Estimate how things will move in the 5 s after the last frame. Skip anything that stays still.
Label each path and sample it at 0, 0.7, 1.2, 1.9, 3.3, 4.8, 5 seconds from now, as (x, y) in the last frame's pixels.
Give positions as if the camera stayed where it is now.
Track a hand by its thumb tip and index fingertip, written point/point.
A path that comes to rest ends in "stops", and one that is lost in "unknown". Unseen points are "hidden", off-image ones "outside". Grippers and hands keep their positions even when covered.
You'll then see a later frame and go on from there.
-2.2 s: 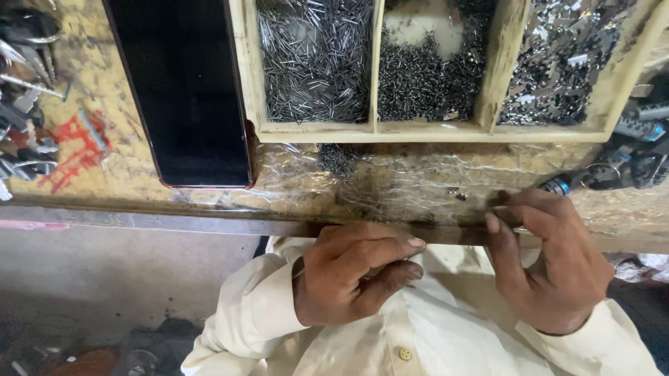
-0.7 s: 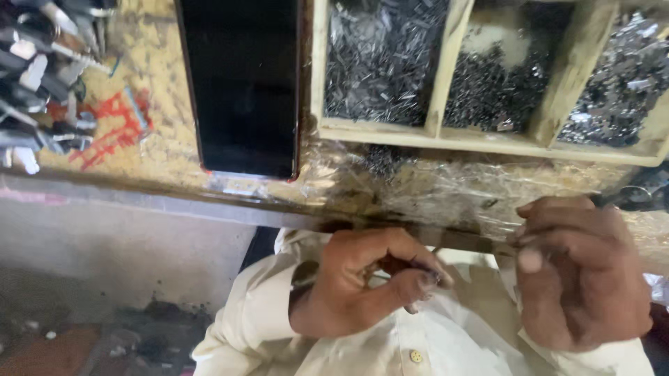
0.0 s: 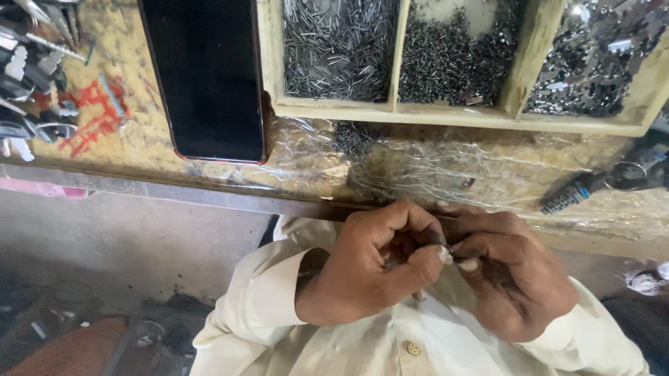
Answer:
grey lock cylinder plug: hidden hidden hidden hidden hidden (455, 263) (449, 282)
left hand: (435, 258)/(433, 249) (411, 252)/(410, 234) (425, 239)/(419, 222) (402, 235)/(407, 228) (433, 262)/(432, 258) (433, 271)/(432, 262) (423, 291)/(414, 279)
right hand: (467, 261)/(478, 250) (459, 192)/(456, 145) (411, 100)/(417, 78) (487, 241)/(497, 238) (448, 272)/(452, 271) (480, 265)/(476, 243) (469, 283)/(473, 258)

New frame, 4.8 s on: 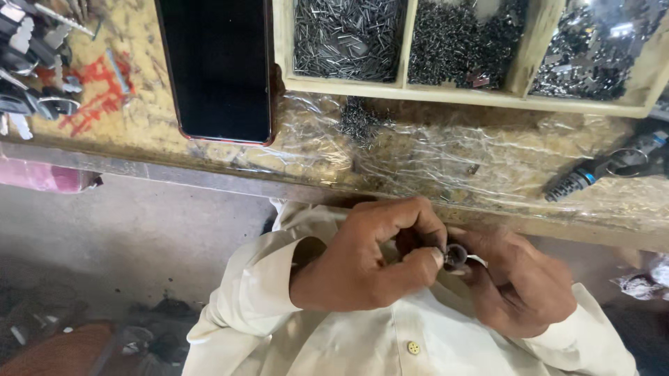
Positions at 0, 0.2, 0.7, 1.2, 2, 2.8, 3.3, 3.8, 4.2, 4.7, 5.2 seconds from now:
grey lock cylinder plug: (455, 257) (448, 277) hidden hidden hidden (443, 233) (428, 282) (434, 259) (426, 255) (425, 249) (431, 233)
blue lock cap: hidden hidden hidden hidden outside (452, 242) (432, 284) (448, 264) (440, 259) (439, 254) (446, 236)
black-headed keys on a ring: hidden hidden hidden hidden hidden hidden outside outside outside (620, 160) (519, 264)
left hand: (435, 261)/(434, 252) (424, 282)/(415, 270) (454, 283)/(453, 248) (435, 255)/(429, 250) (425, 241)/(428, 238) (412, 232)/(415, 223) (444, 277)/(434, 228) (450, 280)/(451, 253) (435, 270)/(439, 251) (432, 265)/(440, 241) (438, 247)/(454, 216)
right hand: (478, 263)/(475, 240) (468, 281)/(471, 254) (453, 255)/(477, 239) outside outside (463, 250)/(473, 226) (436, 283)/(450, 272) outside outside outside (540, 239)/(533, 231)

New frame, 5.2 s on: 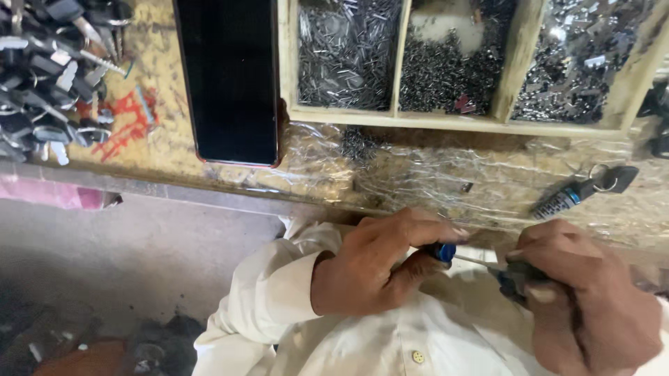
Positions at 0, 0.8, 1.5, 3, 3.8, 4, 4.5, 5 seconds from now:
grey lock cylinder plug: (433, 250) (580, 149) stops
blue lock cap: (447, 253) (582, 156) stops
black-headed keys on a ring: (517, 280) (595, 183) stops
left hand: (440, 264)/(453, 233) (441, 287)/(426, 227) (387, 257)/(405, 259) (403, 276)/(408, 272) (441, 268)/(439, 257) (444, 271)/(441, 259) (438, 277)/(439, 263) (409, 260)/(410, 244)
right hand: (538, 256)/(532, 248) (486, 228)/(478, 207) (466, 232)/(475, 216) (491, 254)/(492, 241) (464, 267)/(479, 256) (465, 266)/(479, 256) (469, 263)/(473, 258) (406, 155)/(386, 128)

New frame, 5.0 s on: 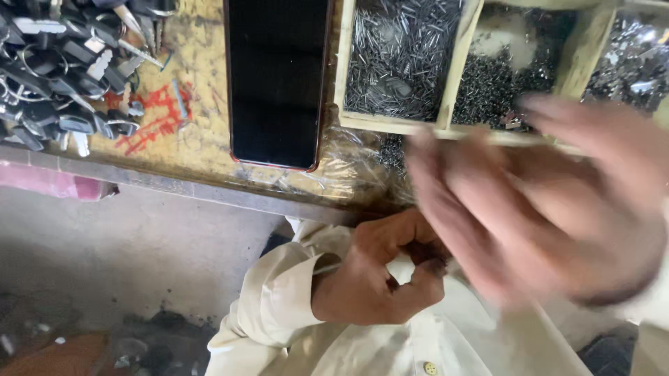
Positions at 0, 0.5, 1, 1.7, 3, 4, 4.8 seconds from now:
grey lock cylinder plug: hidden hidden hidden hidden hidden (553, 159) (472, 289)
left hand: (431, 269)/(432, 253) (445, 257)/(443, 246) (442, 249)/(448, 243) (455, 273)/(453, 268) (451, 257)/(458, 245) (452, 262)/(455, 252) (456, 287)/(446, 280)
right hand: (442, 166)/(429, 139) (475, 128)/(447, 103) (470, 151)/(464, 157) (463, 278)/(487, 269) outside (520, 148)/(520, 127) (483, 294)/(500, 275)

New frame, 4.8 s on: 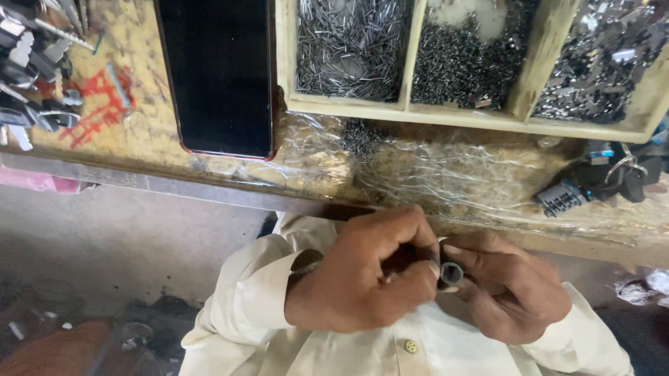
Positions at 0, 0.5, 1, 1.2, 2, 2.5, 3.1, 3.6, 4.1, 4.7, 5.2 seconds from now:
grey lock cylinder plug: (451, 274) (449, 266) hidden hidden hidden (447, 229) (430, 284) (419, 267) (412, 258) (414, 250) (412, 251)
blue lock cap: hidden hidden hidden hidden outside (465, 233) (436, 285) (434, 273) (426, 263) (423, 254) (418, 250)
black-headed keys on a ring: hidden hidden hidden hidden hidden hidden outside outside outside (512, 279) (467, 264)
left hand: (431, 274)/(422, 266) (426, 282)/(415, 264) (427, 295)/(430, 284) (443, 267)/(446, 263) (437, 253)/(444, 249) (414, 242)/(418, 236) (433, 292)/(448, 257) (430, 285)/(438, 259) (425, 271)/(434, 251) (418, 255)/(436, 238) (388, 249)/(419, 223)
right hand: (465, 277)/(481, 258) (468, 266)/(482, 261) (653, 88)/outside (656, 23)/outside outside (482, 245)/(480, 218) (446, 264)/(459, 270) outside outside (491, 266)/(526, 236) (464, 268)/(477, 259)

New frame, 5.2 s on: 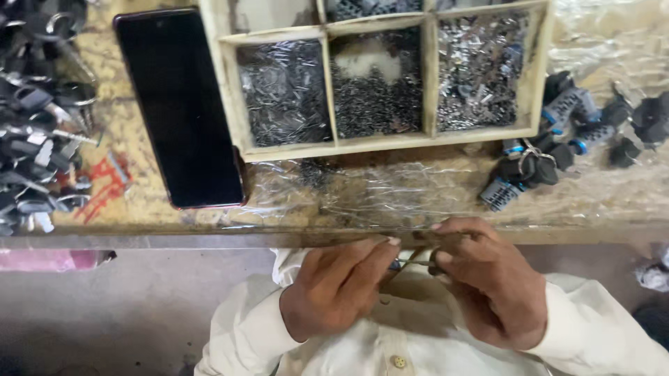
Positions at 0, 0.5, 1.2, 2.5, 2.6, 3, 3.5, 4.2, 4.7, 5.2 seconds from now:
grey lock cylinder plug: (393, 266) (405, 281) hidden hidden hidden hidden hidden hidden hidden hidden
blue lock cap: (398, 265) (411, 280) hidden hidden hidden hidden hidden hidden hidden hidden
black-headed keys on a ring: (439, 268) (450, 284) (437, 298) hidden hidden hidden hidden hidden hidden hidden
left hand: (372, 269)/(391, 239) (390, 283)/(398, 256) (415, 302)/(416, 272) (418, 281)/(401, 234) (419, 278)/(404, 231) (434, 366)/(443, 361) (367, 289)/(379, 290) (369, 279)/(372, 269) (374, 275)/(371, 264) (410, 277)/(406, 264)
right hand: (448, 275)/(450, 263) (471, 275)/(450, 270) (450, 306)/(433, 267) (558, 109)/(555, 99) (555, 109)/(539, 100) (444, 310)/(440, 292) (411, 222)/(394, 184) (426, 210)/(432, 202) (470, 233)/(472, 226) (447, 279)/(447, 262)

